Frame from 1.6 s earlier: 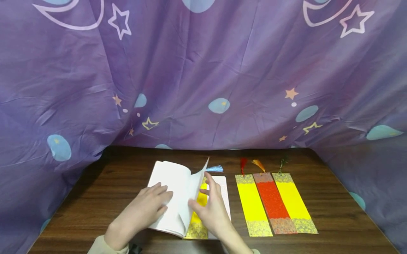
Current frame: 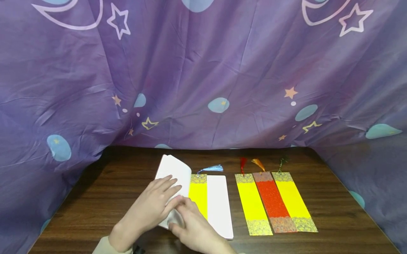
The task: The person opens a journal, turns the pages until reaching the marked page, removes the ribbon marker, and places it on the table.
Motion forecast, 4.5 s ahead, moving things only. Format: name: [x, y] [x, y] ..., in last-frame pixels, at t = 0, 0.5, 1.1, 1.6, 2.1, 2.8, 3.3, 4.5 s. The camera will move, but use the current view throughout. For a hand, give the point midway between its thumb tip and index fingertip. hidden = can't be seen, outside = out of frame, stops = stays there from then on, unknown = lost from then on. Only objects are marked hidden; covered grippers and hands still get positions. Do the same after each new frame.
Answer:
yellow bookmark with blue tassel: [198, 201] [198, 201] [198, 201] [198, 201] [195, 204] [193, 203] [200, 196] [242, 173]
left hand: [188, 190] [188, 195] [184, 199] stops
right hand: [176, 212] [180, 213] [202, 190] [213, 185] [212, 187] [205, 197] [212, 190] [256, 170]

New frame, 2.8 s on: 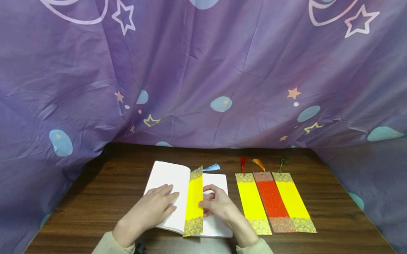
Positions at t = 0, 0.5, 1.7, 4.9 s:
yellow bookmark with blue tassel: [194, 202] [202, 195] [244, 173] hidden
left hand: [184, 198] [183, 198] [184, 197] [181, 189]
right hand: [206, 195] [213, 189] [257, 169] unknown

